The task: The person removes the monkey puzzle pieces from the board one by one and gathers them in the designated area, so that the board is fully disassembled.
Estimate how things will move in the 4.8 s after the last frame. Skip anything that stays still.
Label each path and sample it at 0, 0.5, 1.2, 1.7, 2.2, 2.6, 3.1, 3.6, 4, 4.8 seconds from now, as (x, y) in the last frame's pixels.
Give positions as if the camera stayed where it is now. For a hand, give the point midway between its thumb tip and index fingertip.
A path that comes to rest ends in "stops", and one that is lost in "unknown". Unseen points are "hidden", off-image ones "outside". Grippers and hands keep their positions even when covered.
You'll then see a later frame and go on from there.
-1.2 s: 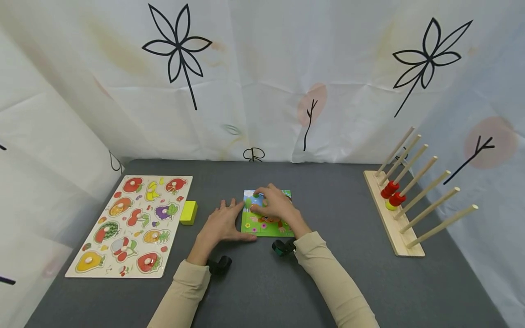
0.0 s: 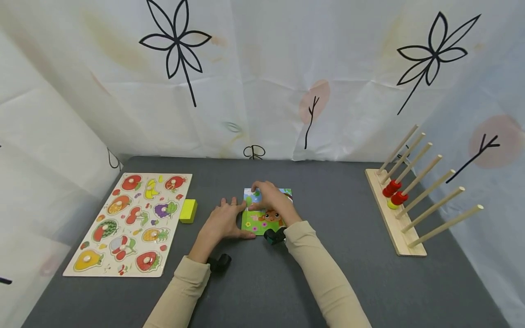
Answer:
jigsaw corner piece with green leaves and sky: (254, 198) (255, 197) (254, 197) (254, 197) (255, 197) (255, 196) (255, 195) (255, 196) (259, 192) (294, 188)
right hand: (248, 201) (248, 201) (248, 201) (248, 201) (247, 200) (250, 199) (251, 197) (252, 197) (256, 193) (294, 189)

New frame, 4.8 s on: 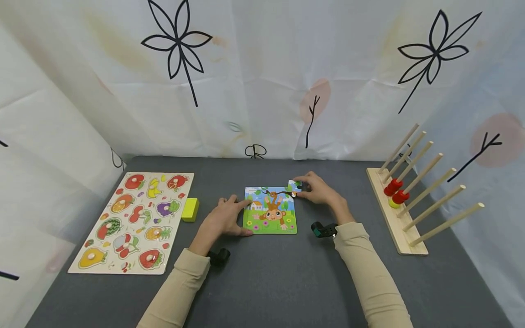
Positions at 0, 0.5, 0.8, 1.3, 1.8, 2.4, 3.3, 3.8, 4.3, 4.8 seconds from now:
right hand: (295, 188) (301, 186) (301, 187) (299, 188) (299, 188) (301, 185) (279, 185) (263, 189) (259, 197) (258, 199)

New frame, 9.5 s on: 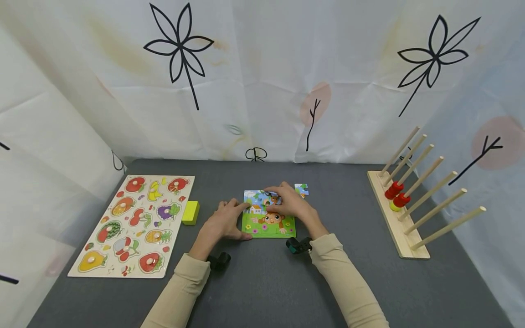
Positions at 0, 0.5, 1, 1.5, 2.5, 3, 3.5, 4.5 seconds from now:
blue jigsaw edge piece with monkey feet: (272, 198) (281, 196) (296, 193) (313, 191) (319, 190) (322, 189) (322, 189) hidden
right hand: (264, 200) (273, 198) (291, 194) (309, 192) (317, 188) (319, 189) (320, 189) (297, 191)

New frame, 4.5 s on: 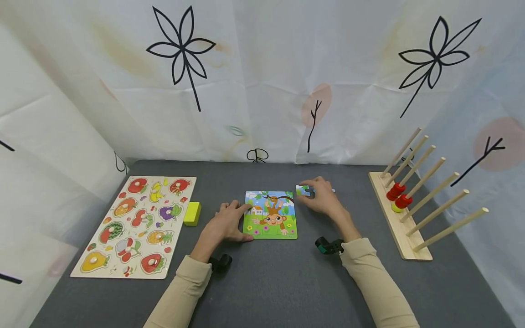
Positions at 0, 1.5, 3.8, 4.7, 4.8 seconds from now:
right hand: (298, 192) (276, 210) unknown

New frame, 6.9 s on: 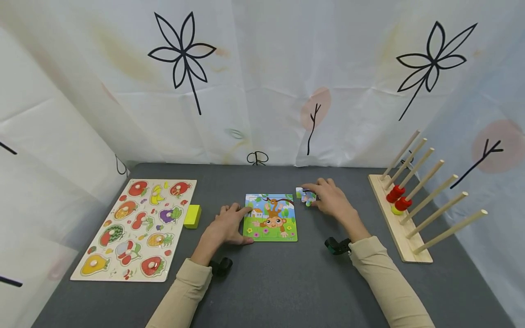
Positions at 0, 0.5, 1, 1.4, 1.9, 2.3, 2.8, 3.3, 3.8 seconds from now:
jigsaw corner piece with curved brown branch: (308, 197) (333, 195) (342, 194) stops
right hand: (307, 197) (331, 193) (343, 192) (341, 193) (342, 192) (342, 191) (328, 185) (298, 189) (272, 198)

